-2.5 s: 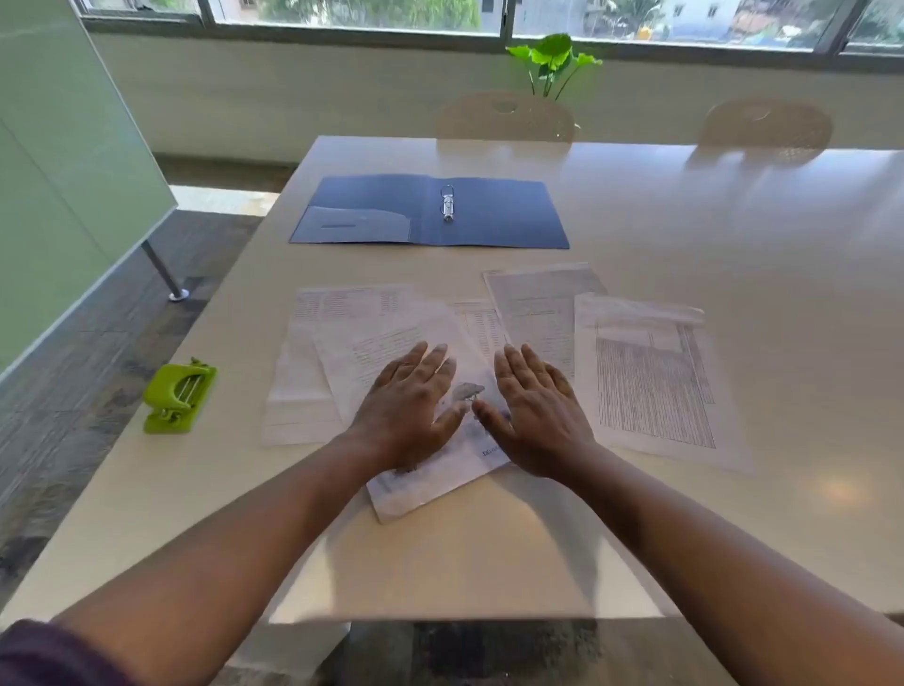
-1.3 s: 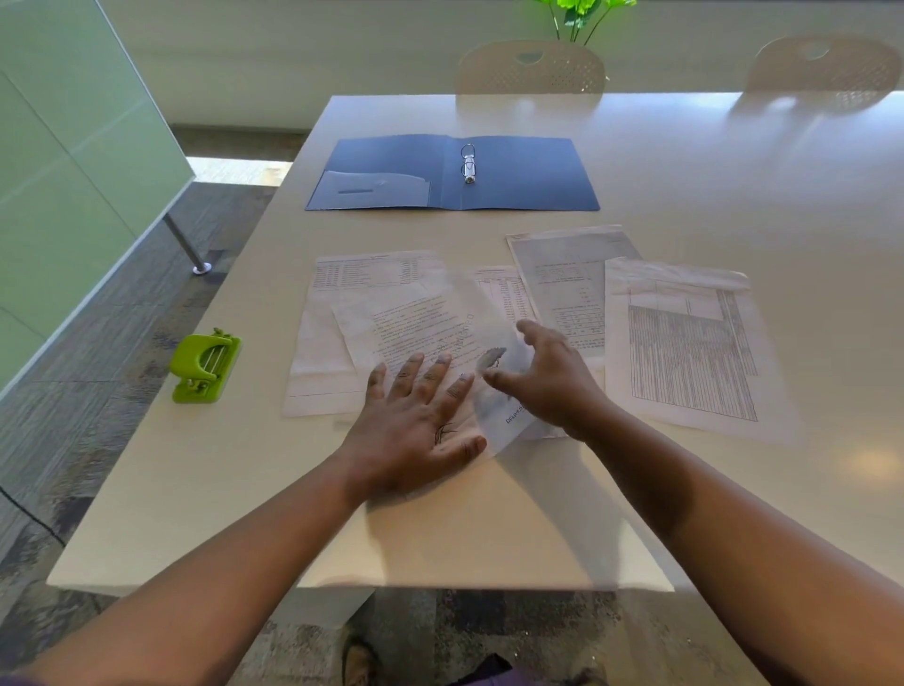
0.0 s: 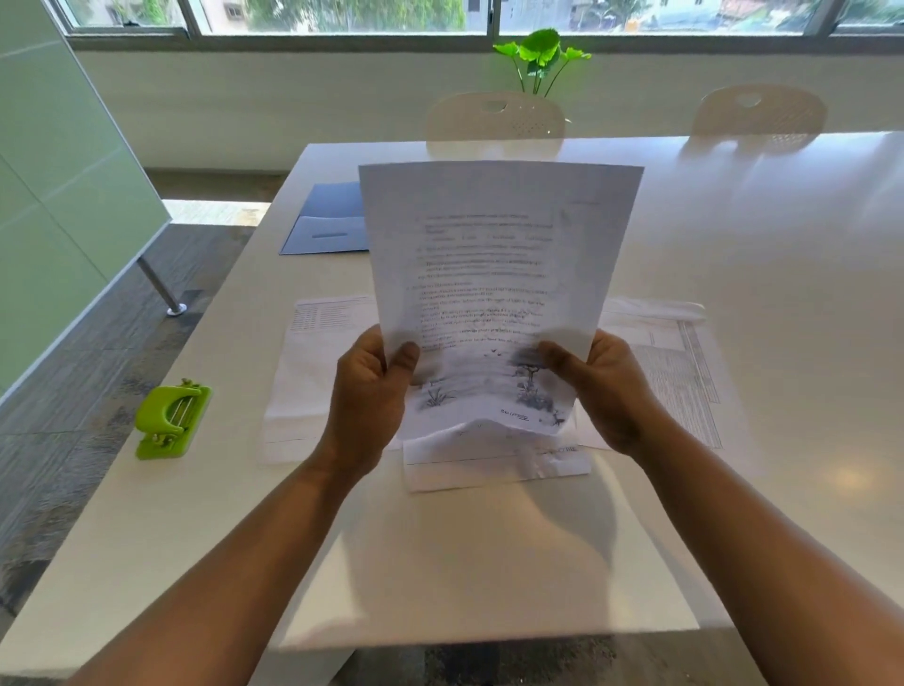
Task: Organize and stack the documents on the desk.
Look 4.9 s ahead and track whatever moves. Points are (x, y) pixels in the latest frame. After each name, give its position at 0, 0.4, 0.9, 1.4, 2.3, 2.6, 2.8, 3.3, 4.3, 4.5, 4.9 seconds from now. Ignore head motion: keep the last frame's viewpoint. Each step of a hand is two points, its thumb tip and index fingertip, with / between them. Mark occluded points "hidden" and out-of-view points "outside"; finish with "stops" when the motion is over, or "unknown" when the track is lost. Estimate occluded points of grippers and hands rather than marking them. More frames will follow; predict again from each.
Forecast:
sheet with text and landscape illustration: (492, 304) (555, 330) (547, 374) (548, 373) (551, 380) (547, 377) (545, 378) (546, 379) (548, 381) (549, 377) (549, 332)
mostly blank sheet with short table: (322, 368) (322, 368) (352, 368) (354, 371) (358, 384) (354, 390) (352, 390) (355, 389) (356, 358) (340, 335) (339, 226)
left hand: (412, 344)/(420, 328) (442, 394)/(418, 371) (440, 374)/(403, 358) (455, 407)/(408, 368) (366, 319)/(307, 307) (368, 328)/(307, 303) (366, 329)/(317, 309) (348, 339)/(336, 319) (318, 304)/(314, 296) (304, 256)/(305, 284) (273, 113)/(272, 166)
right hand: (544, 344)/(538, 335) (605, 352)/(601, 352) (596, 381)/(592, 380) (596, 383)/(591, 378) (594, 377)/(592, 379) (594, 379)/(589, 381) (594, 379)/(589, 382) (594, 381)/(590, 382) (598, 382)/(592, 384) (602, 378)/(594, 386) (605, 333)/(589, 355)

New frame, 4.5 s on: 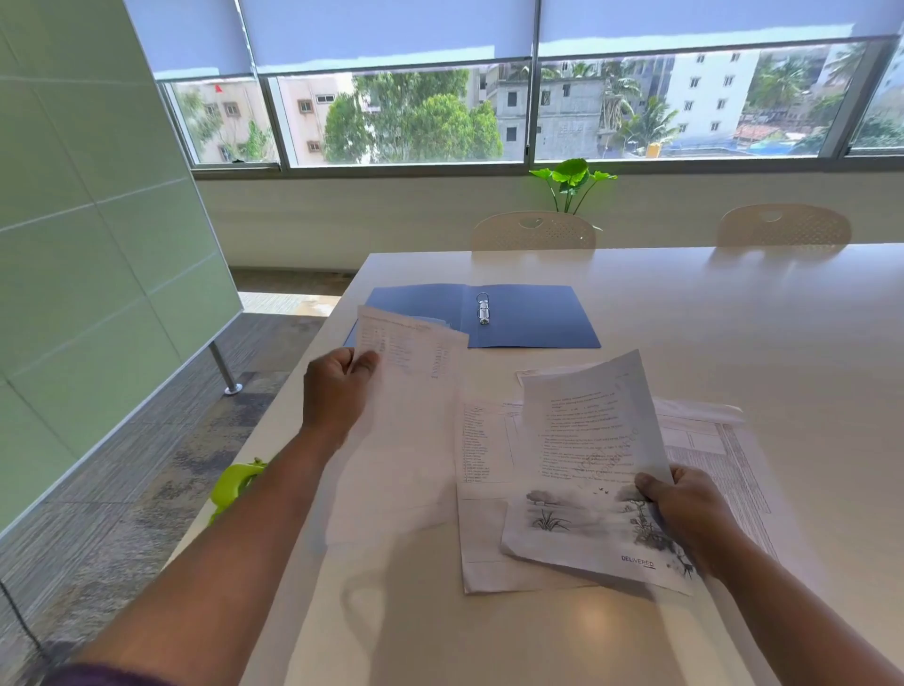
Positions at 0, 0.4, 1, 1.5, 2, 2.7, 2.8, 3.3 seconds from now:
sheet with text and landscape illustration: (590, 474) (588, 430) (596, 406) hidden hidden hidden hidden hidden
mostly blank sheet with short table: (398, 424) (411, 336) (470, 396) (507, 406) (510, 394) (515, 398) (517, 426) (526, 464)
left hand: (373, 354)/(371, 378) (370, 255)/(363, 290) (405, 304)/(417, 325) (427, 324)/(439, 331) (437, 344)/(434, 334) (457, 402)/(460, 394) (462, 411)/(466, 406) (484, 448)/(484, 449)
right hand: (644, 478)/(636, 486) (644, 433)/(629, 454) (607, 403)/(579, 396) (584, 399)/(552, 396) (553, 428)/(548, 409) (562, 431)/(556, 416) (578, 430)/(573, 426) (720, 495)/(787, 494)

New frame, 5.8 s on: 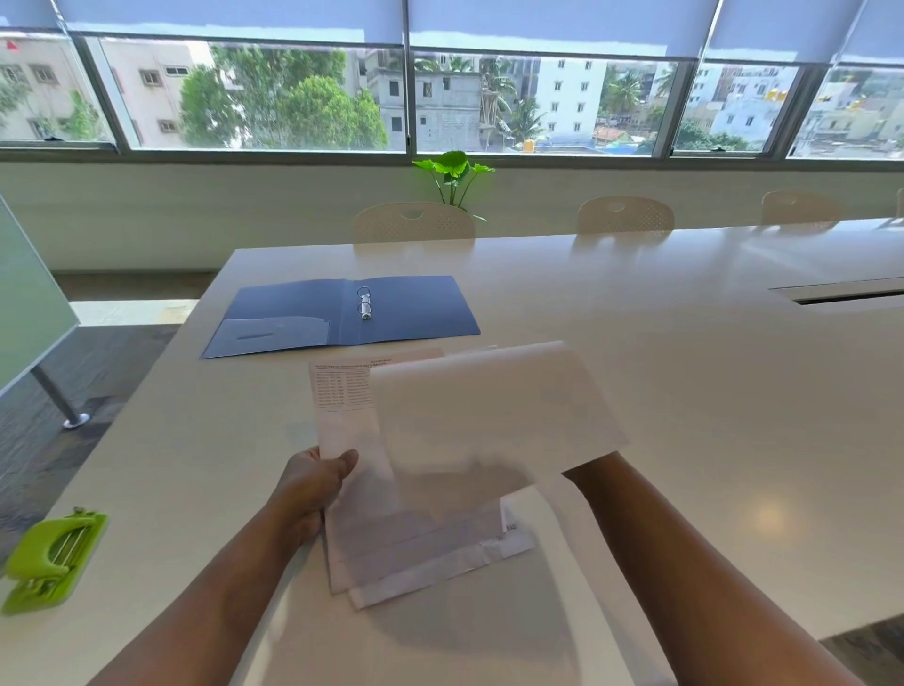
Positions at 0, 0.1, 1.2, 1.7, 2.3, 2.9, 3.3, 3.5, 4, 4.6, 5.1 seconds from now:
mostly blank sheet with short table: (381, 481) (386, 475) (371, 418) (305, 359) (306, 315) (305, 291) (299, 282) (302, 281) (354, 220) (363, 227) hidden
sheet with densely lined form: (494, 417) (491, 417) (454, 413) (414, 382) (397, 362) (401, 369) (412, 371) (410, 366) (384, 351) (385, 350) (387, 374)
left hand: (357, 455)/(356, 449) (355, 456)/(355, 451) (372, 444)/(378, 426) (345, 416)/(342, 406) (325, 399)/(319, 391) (317, 381)/(322, 371) (312, 363)/(325, 367) (316, 363)/(329, 367) (293, 323)/(324, 345) (320, 349)/(315, 337) (315, 360)/(317, 348)

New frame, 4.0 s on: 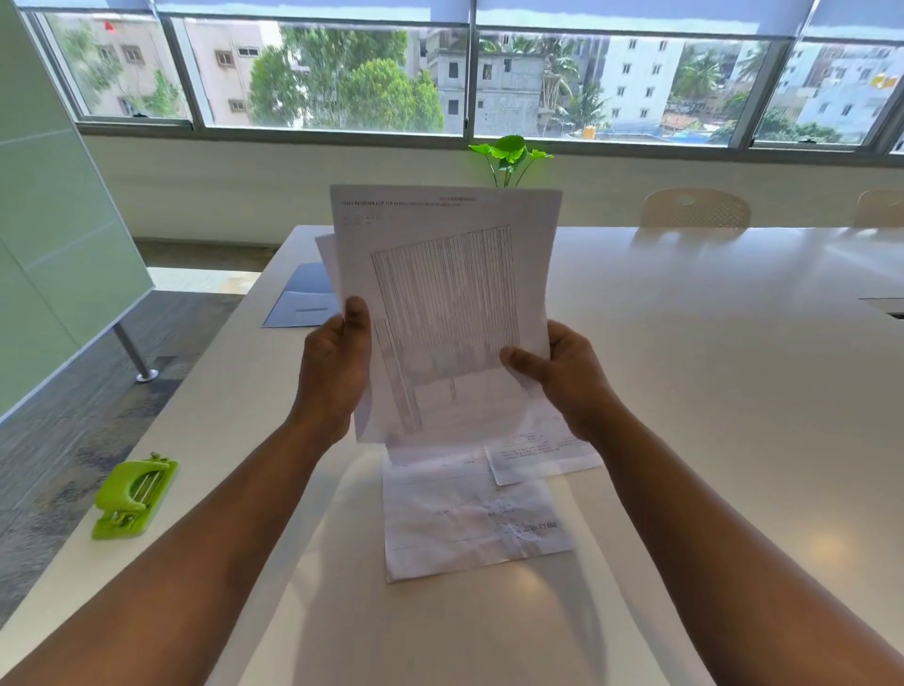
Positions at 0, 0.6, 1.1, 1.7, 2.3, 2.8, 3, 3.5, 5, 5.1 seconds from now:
sheet with densely lined form: (445, 332) (446, 331) (446, 356) (444, 361) (447, 365) (435, 375) (428, 402) (408, 438) (332, 343) (339, 323)
sheet with questions and diagrams: (541, 450) (541, 450) (541, 450) (541, 450) (541, 450) (541, 450) (541, 450) (541, 450) (531, 357) (525, 352)
left hand: (358, 298)/(386, 322) (381, 326)/(377, 313) (375, 336)/(378, 324) (382, 379)/(391, 361) (390, 407)/(400, 391) (386, 413)/(391, 401) (377, 424)/(385, 409) (359, 441)/(368, 440) (288, 339)/(292, 339) (298, 324)/(302, 331)
right hand: (501, 355)/(506, 334) (496, 354)/(494, 341) (491, 361)/(489, 351) (486, 383)/(483, 373) (484, 408)/(483, 395) (483, 406)/(477, 398) (471, 429)/(467, 419) (564, 430)/(602, 418) (621, 291)/(611, 295) (610, 278)/(601, 279)

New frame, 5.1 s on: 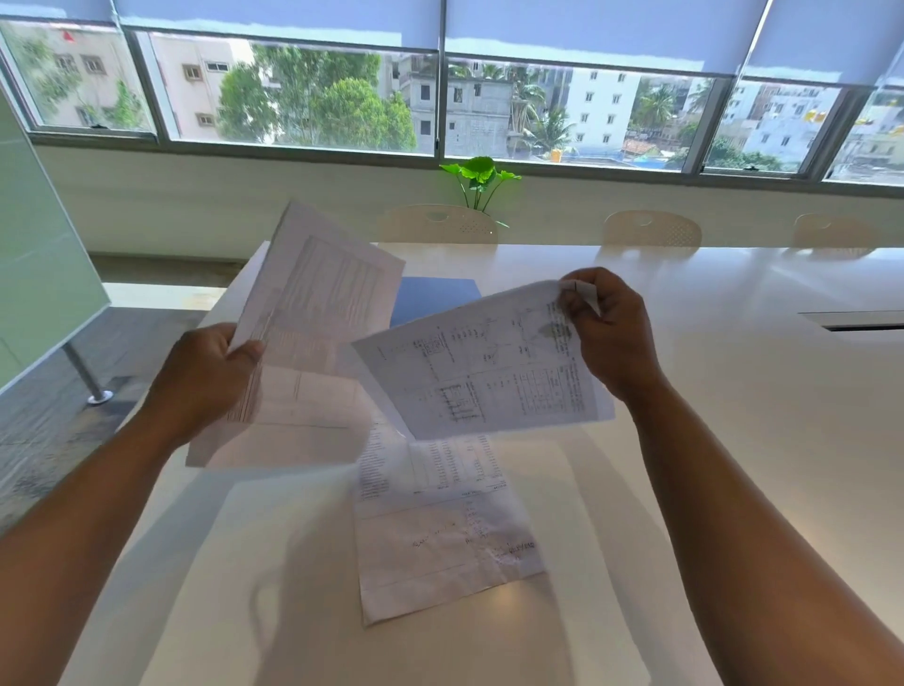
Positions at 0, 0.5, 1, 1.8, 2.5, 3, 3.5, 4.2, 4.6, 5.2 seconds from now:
sheet with densely lined form: (304, 339) (359, 352) (380, 326) (315, 262) hidden hidden hidden hidden hidden hidden
sheet with questions and diagrams: (483, 365) (428, 385) (415, 388) (408, 334) (390, 386) (396, 400) (398, 387) (361, 451) (371, 468) (371, 467)
creased sheet with table and handwriting: (438, 509) (438, 509) (438, 509) (438, 509) (438, 509) (438, 509) (438, 509) (438, 509) (455, 534) (454, 519)
left hand: (261, 340)/(266, 347) (361, 332)/(361, 352) (389, 324)/(390, 345) (356, 334)/(351, 326) (369, 386)/(363, 363) (376, 407)/(367, 379) (364, 390)/(361, 374) (324, 459)/(325, 452) (333, 474)/(340, 465) (334, 469)/(337, 464)
right hand: (567, 295)/(558, 295) (483, 284)/(478, 280) (482, 256)/(499, 269) (484, 323)/(506, 316) (445, 394)/(448, 367) (444, 404)/(444, 379) (449, 395)/(443, 378) (463, 479)/(499, 452) (455, 488)/(486, 464) (479, 466)/(481, 454)

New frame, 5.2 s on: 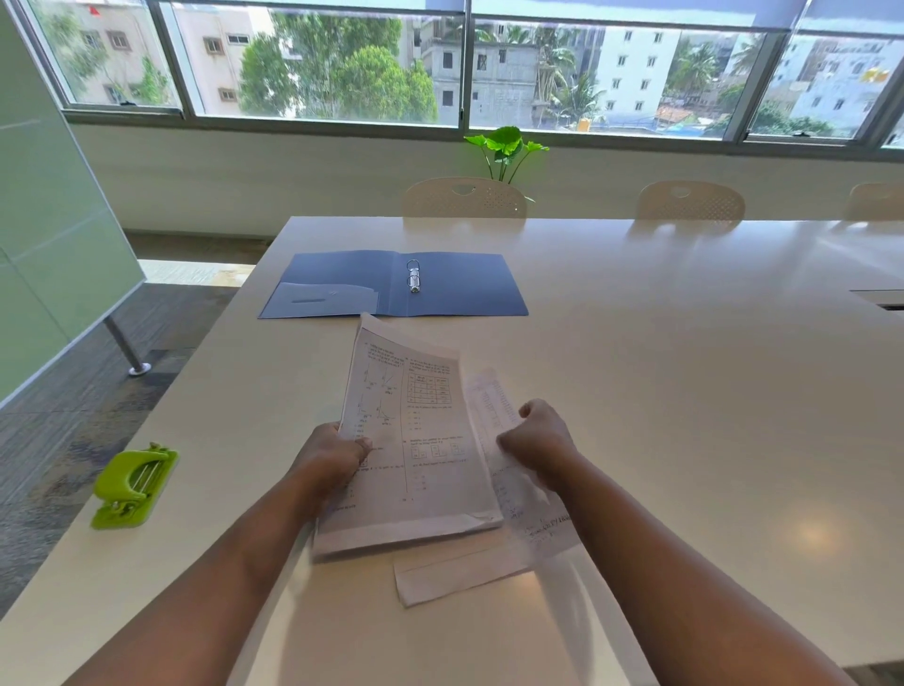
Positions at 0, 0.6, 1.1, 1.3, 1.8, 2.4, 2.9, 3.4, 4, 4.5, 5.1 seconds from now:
sheet with questions and diagrams: (407, 438) (360, 402) (366, 385) (358, 385) hidden hidden hidden hidden hidden hidden hidden
creased sheet with table and handwriting: (511, 488) (524, 401) (460, 381) (447, 389) (417, 401) (411, 338) (426, 359) (427, 364) (432, 372) (380, 333) (383, 325)
left hand: (368, 440)/(371, 435) (329, 411)/(331, 403) (386, 389)/(400, 381) (370, 374)/(402, 382) (380, 357)/(401, 356) (392, 349)/(383, 334) (408, 364)/(393, 345) (409, 384)/(398, 358) (406, 386)/(398, 362) (378, 372)/(370, 357) (392, 372)/(374, 351)
right hand: (510, 441)/(512, 429) (572, 359)/(566, 371) (532, 351)/(533, 359) (522, 356)/(521, 364) (506, 358)/(519, 351) (492, 354)/(487, 335) (479, 381)/(477, 355) (472, 398)/(469, 368) (465, 396)/(461, 372) (483, 394)/(477, 380) (460, 389)/(461, 368)

